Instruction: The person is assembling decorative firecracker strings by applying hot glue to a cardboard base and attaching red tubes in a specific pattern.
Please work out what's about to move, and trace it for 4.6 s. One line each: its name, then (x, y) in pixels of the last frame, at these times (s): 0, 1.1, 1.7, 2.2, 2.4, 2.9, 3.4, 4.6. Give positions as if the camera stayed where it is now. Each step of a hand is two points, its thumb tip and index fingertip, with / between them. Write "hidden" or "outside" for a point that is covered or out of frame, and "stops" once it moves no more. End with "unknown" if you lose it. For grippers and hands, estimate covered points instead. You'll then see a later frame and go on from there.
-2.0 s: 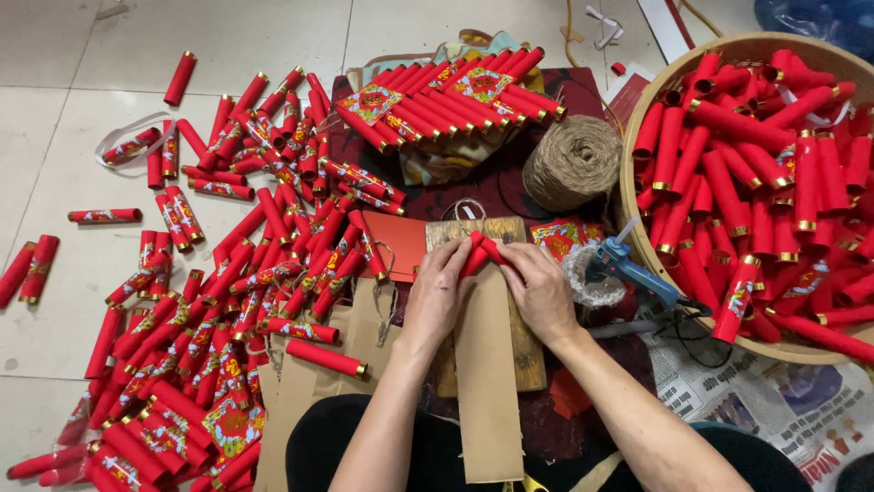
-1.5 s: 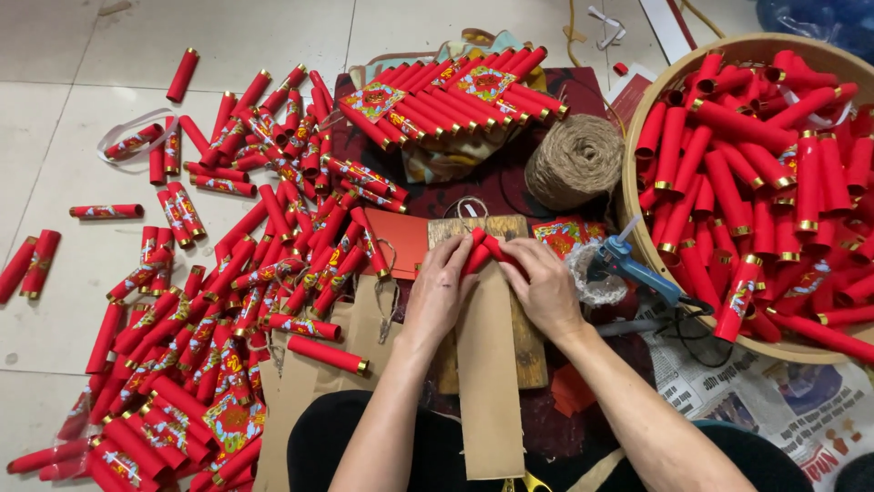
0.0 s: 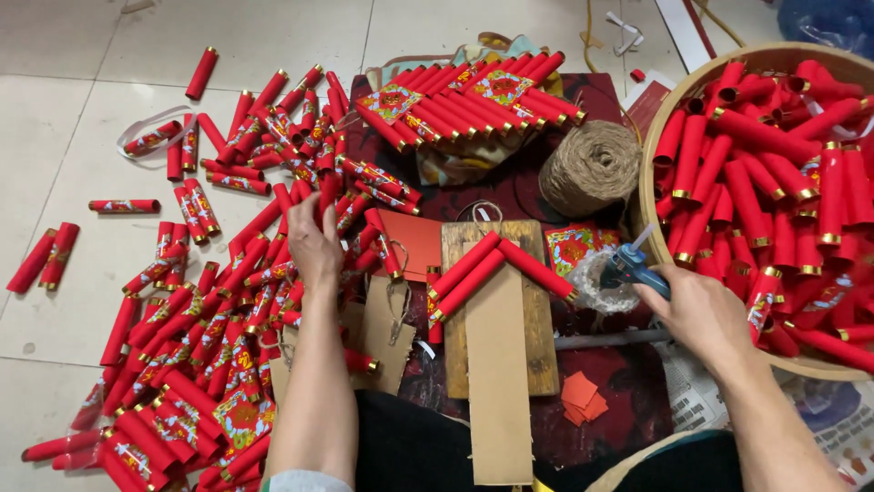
blue hot glue gun: (639, 271) (618, 315) (664, 272) (643, 281) stops
plain red tube with gold end: hidden (509, 341) (514, 346) (531, 340) (543, 313) (525, 285) (520, 278) (521, 276)
left hand: (331, 212)/(319, 199) (510, 337)/(520, 317) (508, 336)/(523, 323) (519, 333)/(541, 317) (509, 315)/(514, 292) (481, 279)/(482, 248) (482, 276)/(487, 253) (477, 297)/(487, 250)
right hand: (645, 294)/(661, 281) (634, 351)/(630, 324) (668, 300)/(685, 290) (547, 363)/(545, 328) (547, 336)/(555, 308) (533, 302)/(529, 284) (519, 289)/(518, 253) (520, 286)/(516, 260)

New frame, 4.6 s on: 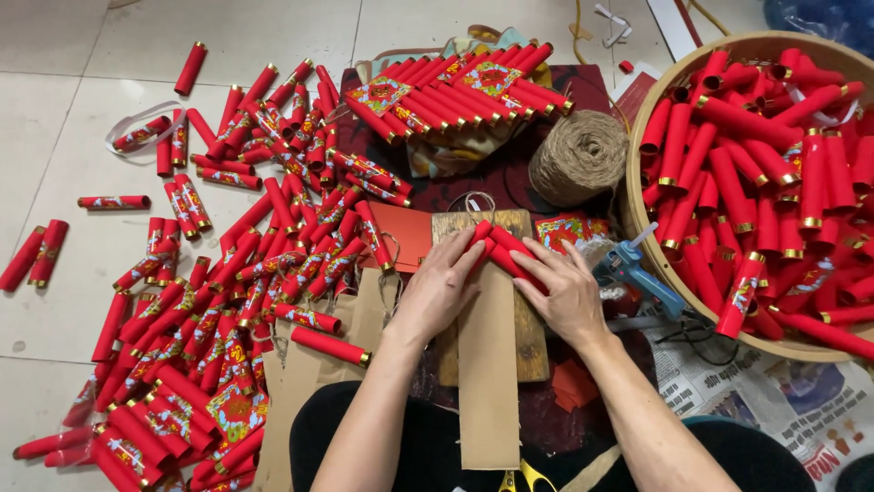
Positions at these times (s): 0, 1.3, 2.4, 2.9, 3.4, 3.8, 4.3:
left hand: (473, 290)/(483, 243) (425, 313)/(479, 251) (483, 274)/(479, 229) (485, 272)/(484, 230) (487, 272)/(487, 232) (486, 264)/(484, 228) (468, 254)/(483, 234)
right hand: (516, 279)/(512, 253) (515, 279)/(512, 254) (507, 272)/(509, 234) (504, 270)/(503, 241) (505, 273)/(502, 243) (511, 271)/(510, 237) (508, 268)/(500, 249)

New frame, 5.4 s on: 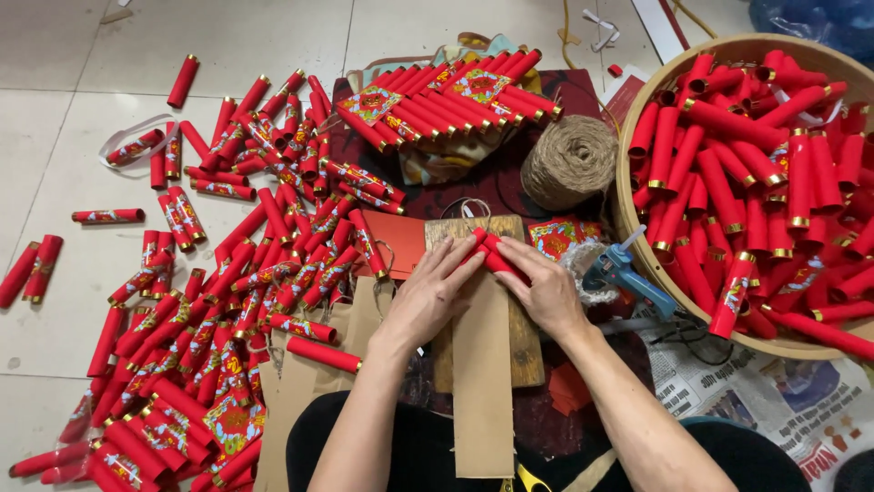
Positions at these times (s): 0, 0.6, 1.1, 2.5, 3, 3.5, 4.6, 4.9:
cardboard strip with glued red tubes: (482, 357) (482, 357) (482, 357) (482, 355) (514, 354) (479, 358) stops
left hand: (462, 301)/(482, 253) (408, 263)/(402, 226) (469, 287)/(469, 246) (448, 360)/(475, 323) (485, 382)/(493, 350) (459, 287)/(458, 243) (514, 370)/(501, 311) (513, 370)/(501, 311)
right hand: (496, 275)/(494, 245) (555, 246)/(546, 226) (519, 288)/(512, 254) (519, 285)/(518, 247) (522, 282)/(518, 245) (505, 288)/(498, 261) stops

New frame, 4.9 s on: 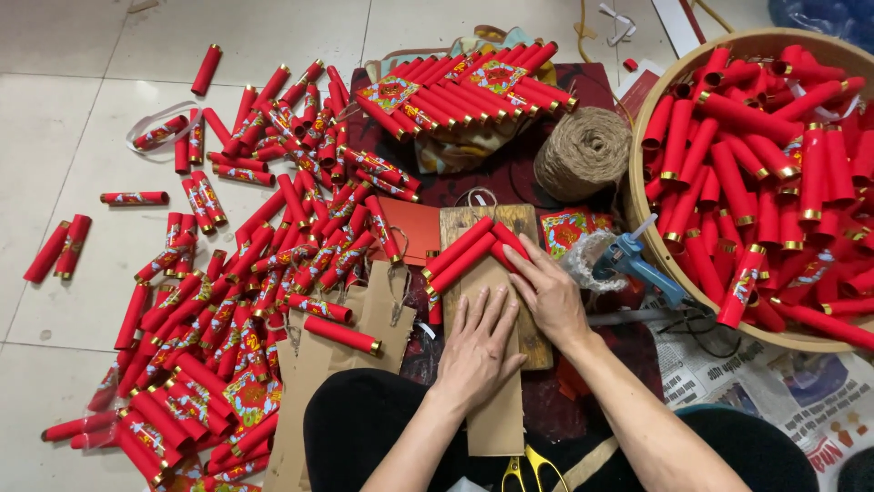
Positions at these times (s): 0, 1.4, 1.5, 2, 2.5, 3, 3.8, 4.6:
blue hot glue gun: (640, 265) (640, 265) (640, 265) (640, 265) (640, 265) (640, 265) (620, 252) (706, 230)
left hand: (521, 357)/(511, 298) (479, 261)/(482, 234) (479, 261)/(481, 234) (479, 260)/(482, 234) (481, 257)/(485, 236) (471, 266)/(473, 235) (305, 289)/(305, 282) (298, 258)/(298, 246)
right hand: (514, 277)/(508, 249) (508, 257)/(512, 223) (503, 259)/(510, 222) (499, 265)/(503, 226) (502, 266)/(501, 229) (508, 273)/(509, 231) (630, 272)/(647, 262) (700, 260)/(705, 251)

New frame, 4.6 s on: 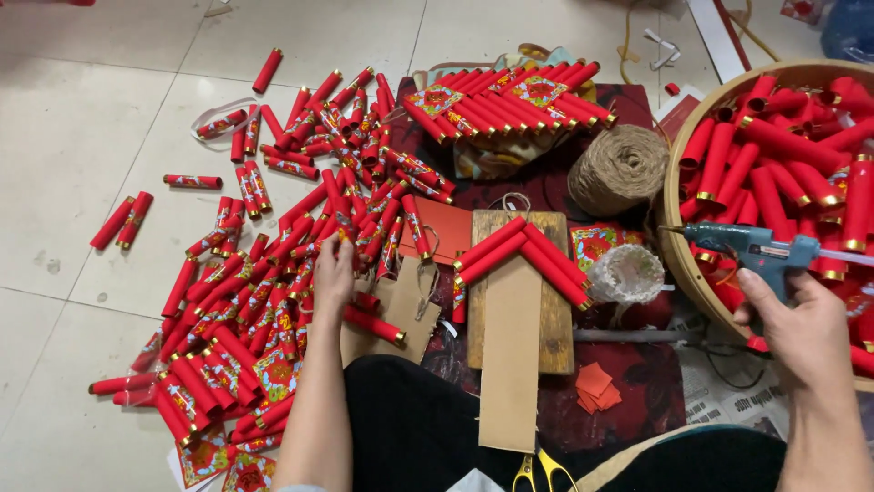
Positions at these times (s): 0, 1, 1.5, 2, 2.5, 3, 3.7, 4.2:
blue hot glue gun: (754, 249) (626, 298) (637, 290) (655, 277) (654, 279) (650, 283) stops
red tube with colorful printed label: hidden (513, 314) (516, 316) (504, 272) (502, 270) stops
left hand: (348, 246)/(347, 235) (498, 304)/(517, 294) (502, 304)/(520, 296) (499, 292)/(493, 270) (503, 283)/(498, 268) (500, 282)/(496, 266) (506, 286)/(496, 268) (497, 278)/(490, 270)
right hand: (746, 278)/(751, 270) (630, 333)/(645, 339) (638, 324)/(655, 338) (662, 308)/(660, 286) (663, 311)/(659, 295) (658, 315)/(652, 303) stops

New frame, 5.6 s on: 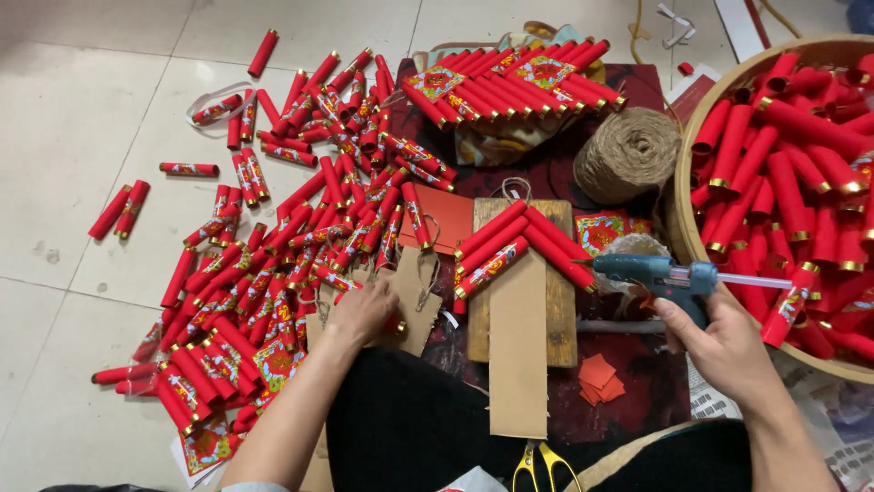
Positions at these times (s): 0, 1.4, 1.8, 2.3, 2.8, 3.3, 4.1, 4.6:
blue hot glue gun: (658, 276) (662, 278) (704, 245) (692, 245) stops
plain red tube with gold end: (374, 316) (520, 277) (525, 283) (562, 293) (599, 256) (565, 263) (559, 257) (560, 256)
left hand: (385, 304)/(389, 298) (496, 289)/(502, 284) (496, 299)/(497, 291) (531, 311)/(567, 305) (528, 294)/(531, 275) (493, 288)/(511, 226) (515, 260)/(527, 233) (516, 251)/(529, 229)
right hand: (663, 308)/(659, 290) (666, 313)/(663, 302) (702, 275)/(725, 261) (576, 328)/(582, 287) (595, 275)/(605, 249) (571, 280)/(572, 259) (555, 267)/(550, 238) (552, 266)/(547, 237)

